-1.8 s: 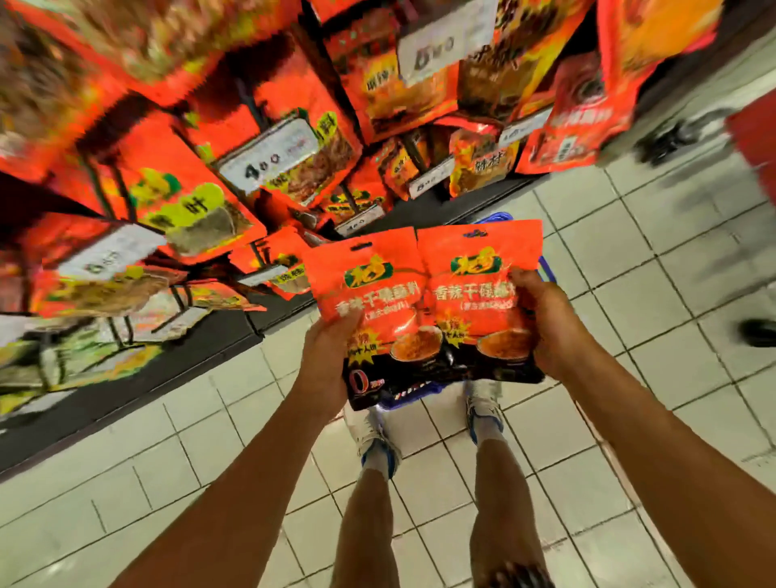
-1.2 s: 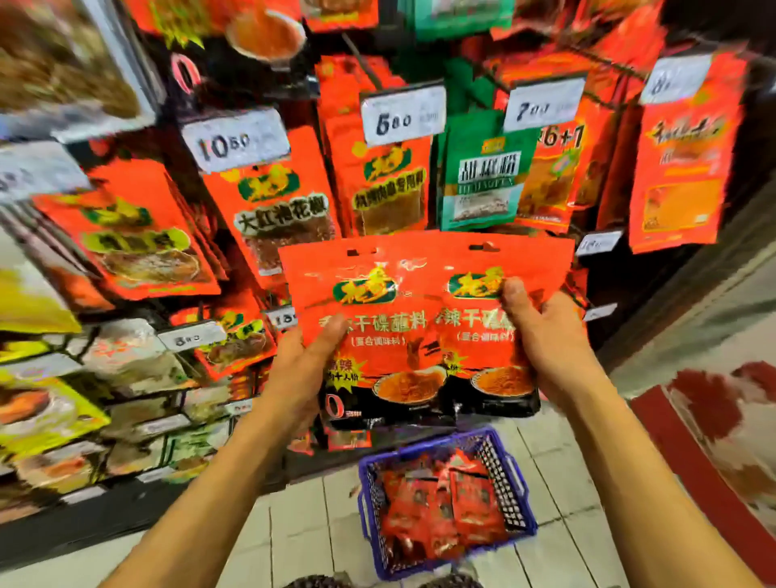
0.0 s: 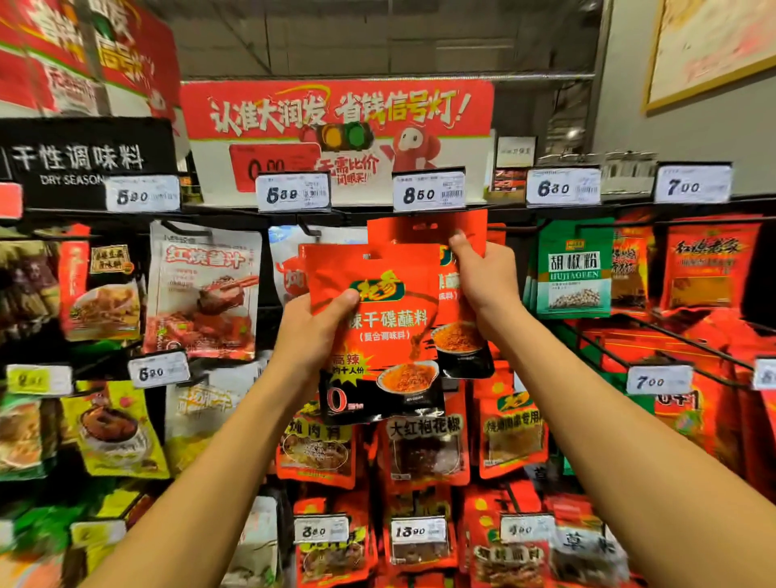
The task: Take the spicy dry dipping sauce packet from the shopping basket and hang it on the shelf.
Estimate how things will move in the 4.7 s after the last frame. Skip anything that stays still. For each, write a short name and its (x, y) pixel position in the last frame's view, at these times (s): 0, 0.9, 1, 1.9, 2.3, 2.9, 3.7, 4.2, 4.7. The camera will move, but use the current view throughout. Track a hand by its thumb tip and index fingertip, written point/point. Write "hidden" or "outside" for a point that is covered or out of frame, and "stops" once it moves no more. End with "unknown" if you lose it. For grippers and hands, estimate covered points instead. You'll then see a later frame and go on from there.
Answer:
red and black spicy dry dipping sauce packet: (375, 331) (428, 299) (430, 301) (423, 279) (423, 285) (430, 284) hidden hidden hidden
left hand: (354, 296)/(357, 298) (402, 242)/(404, 254) (404, 245)/(406, 256) (403, 281)/(387, 286) (398, 291)/(371, 302) (471, 493)/(489, 503) outside outside outside
right hand: (453, 234)/(455, 265) (456, 225)/(454, 250) (456, 226)/(455, 254) (439, 268)/(456, 287) (466, 289)/(470, 303) (609, 515)/(608, 528) outside outside outside

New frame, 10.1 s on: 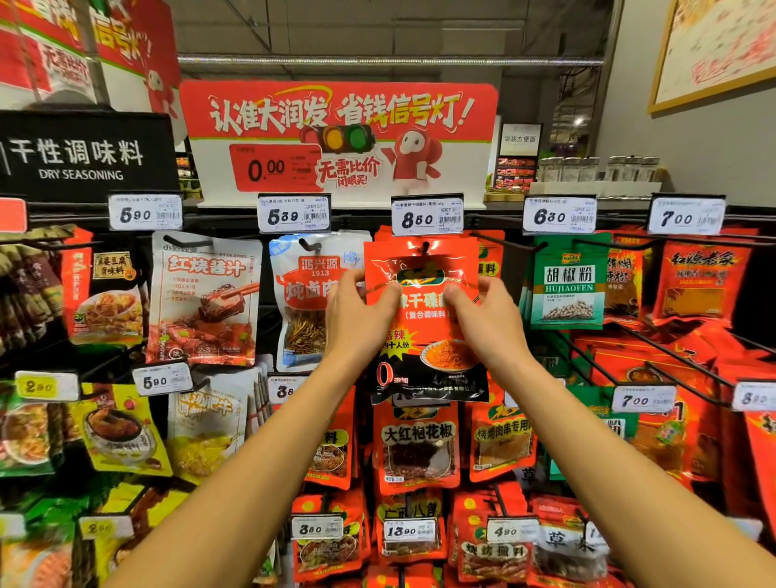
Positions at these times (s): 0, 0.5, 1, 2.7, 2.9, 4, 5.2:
red and black spicy dry dipping sauce packet: (424, 319) (419, 294) (423, 304) hidden hidden hidden hidden
left hand: (402, 291)/(382, 281) (408, 317)/(381, 278) (403, 336)/(375, 308) outside outside outside outside
right hand: (446, 289)/(462, 286) (439, 303)/(465, 293) (476, 313)/(484, 311) outside outside outside outside

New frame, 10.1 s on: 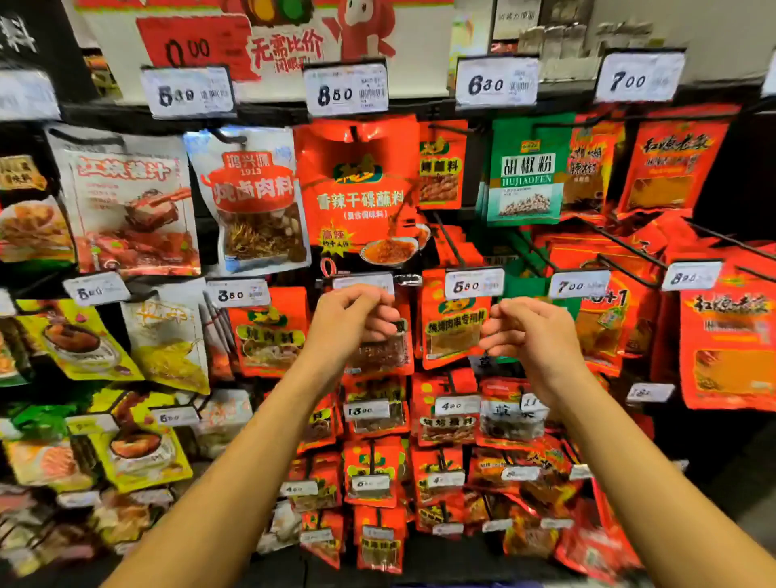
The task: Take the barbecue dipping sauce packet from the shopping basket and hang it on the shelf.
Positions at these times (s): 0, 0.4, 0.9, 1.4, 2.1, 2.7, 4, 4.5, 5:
orange barbecue dipping sauce packet: hidden hidden hidden outside outside outside (458, 404) (407, 271) (434, 236)
orange barbecue dipping sauce packet: hidden outside outside outside outside outside (566, 399) (507, 240) (504, 197)
left hand: (372, 293)/(391, 304) (441, 520)/(455, 524) outside outside outside outside (449, 389)/(431, 381) (380, 242)/(384, 239) (412, 195)/(414, 216)
right hand: (501, 308)/(491, 318) (568, 509)/(567, 518) outside outside outside outside (572, 359)/(559, 357) (519, 179)/(511, 189) (507, 136)/(505, 158)

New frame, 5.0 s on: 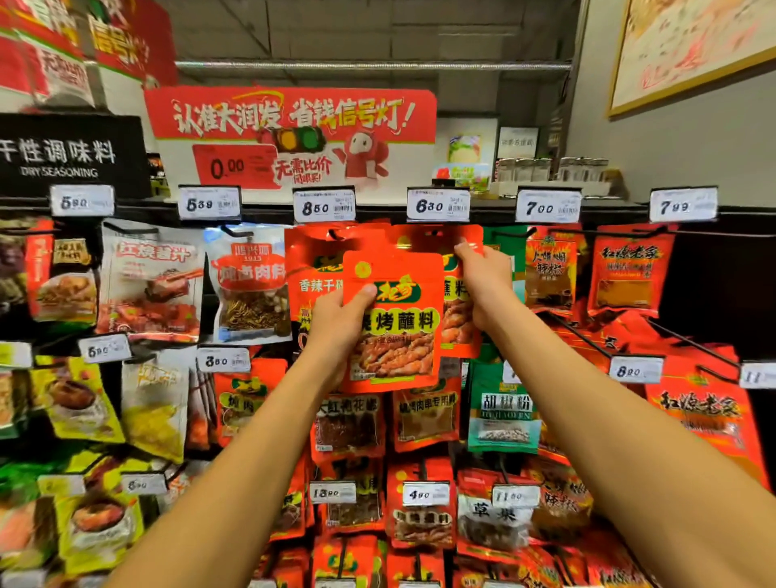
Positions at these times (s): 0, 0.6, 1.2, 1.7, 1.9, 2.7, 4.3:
orange barbecue dipping sauce packet: (390, 320) (414, 303) (418, 306) (441, 292) (438, 289) (435, 293) (426, 275)
orange barbecue dipping sauce packet: (455, 291) (472, 293) (477, 302) hidden hidden hidden hidden
left hand: (373, 286)/(374, 302) (400, 263)/(396, 275) (403, 262)/(405, 281) (417, 240)/(420, 259) (409, 236)/(414, 253) (416, 289)/(393, 276) (415, 354)/(429, 357)
right hand: (456, 244)/(454, 261) (454, 232)/(456, 252) (448, 229)/(458, 252) (459, 229)/(464, 245) (456, 228)/(464, 247) (453, 275)/(452, 289) (512, 356)/(507, 363)

